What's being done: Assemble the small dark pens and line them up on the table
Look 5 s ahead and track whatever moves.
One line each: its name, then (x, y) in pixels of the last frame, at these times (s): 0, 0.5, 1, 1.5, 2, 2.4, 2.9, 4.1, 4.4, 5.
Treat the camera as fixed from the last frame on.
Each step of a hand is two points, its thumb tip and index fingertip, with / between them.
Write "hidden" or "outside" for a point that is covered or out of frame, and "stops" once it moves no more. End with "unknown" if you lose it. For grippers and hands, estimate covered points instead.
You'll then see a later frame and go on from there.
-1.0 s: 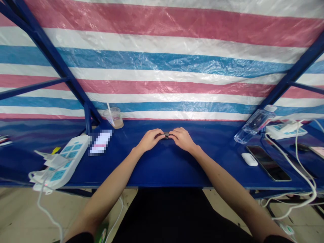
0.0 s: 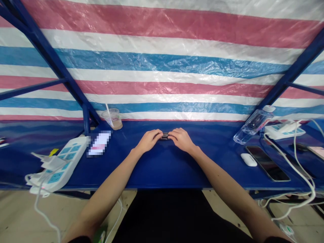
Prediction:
left hand: (163, 135)/(162, 136) (163, 136)/(164, 135) (164, 136)/(164, 135) (163, 135)/(163, 137) (160, 131)/(159, 139) (156, 128)/(157, 132) (163, 136)/(162, 141) (165, 137)/(165, 133) (163, 135)/(164, 138) (163, 136)/(164, 139)
right hand: (169, 136)/(167, 137) (169, 136)/(168, 136) (169, 135)/(168, 136) (169, 136)/(167, 137) (169, 135)/(167, 136) (175, 130)/(171, 130) (168, 137)/(168, 138) stops

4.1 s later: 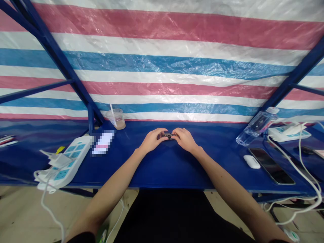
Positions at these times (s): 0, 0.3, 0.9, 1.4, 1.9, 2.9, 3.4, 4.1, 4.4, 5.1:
left hand: (167, 136)/(168, 133) (166, 135)/(166, 138) (166, 136)/(166, 139) (164, 132)/(164, 133) (165, 133)/(165, 134) (162, 133)/(162, 131) (169, 140)/(171, 134) (169, 143)/(171, 139) (169, 144)/(171, 139) (168, 144)/(167, 142)
right hand: (172, 135)/(172, 136) (172, 136)/(173, 137) (172, 137)/(173, 138) (174, 129)/(175, 133) (183, 120)/(179, 127) (175, 132)/(174, 133) (181, 128)/(179, 129) (178, 131)/(177, 132) (178, 131)/(177, 133) (172, 140)/(172, 143)

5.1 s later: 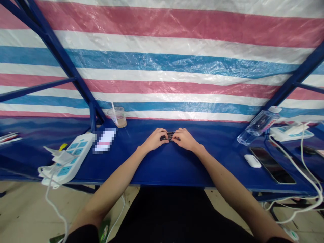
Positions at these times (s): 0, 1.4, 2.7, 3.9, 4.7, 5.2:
left hand: (169, 142)/(167, 140) (169, 136)/(170, 135) (167, 132)/(164, 137) (167, 134)/(167, 134) (169, 135)/(169, 135) (170, 137)/(169, 135)

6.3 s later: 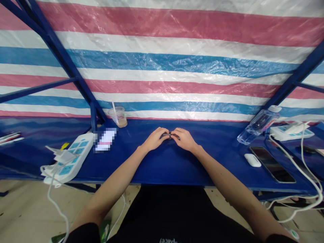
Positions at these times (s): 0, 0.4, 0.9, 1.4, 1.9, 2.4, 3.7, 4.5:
left hand: (169, 136)/(170, 135) (169, 135)/(169, 136) (169, 135)/(169, 135) (169, 135)/(169, 136) (169, 135)/(169, 136) (165, 130)/(166, 132) (171, 137)/(170, 135) (168, 132)/(167, 132)

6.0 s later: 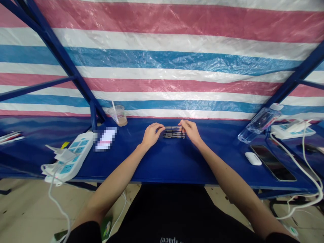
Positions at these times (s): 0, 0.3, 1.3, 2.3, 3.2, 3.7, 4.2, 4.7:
left hand: (165, 127)/(165, 129) (165, 127)/(165, 129) (164, 128)/(164, 128) (168, 138)/(168, 137) (169, 138)/(169, 137) (169, 138)/(169, 138) (169, 137)/(169, 136) (169, 132)/(168, 132)
right hand: (181, 120)/(178, 126) (191, 114)/(179, 122) (178, 126)/(178, 127) (180, 126)/(178, 126) (182, 127)/(179, 129) (178, 129)/(178, 130) (178, 126)/(178, 127) (174, 132)/(173, 134)

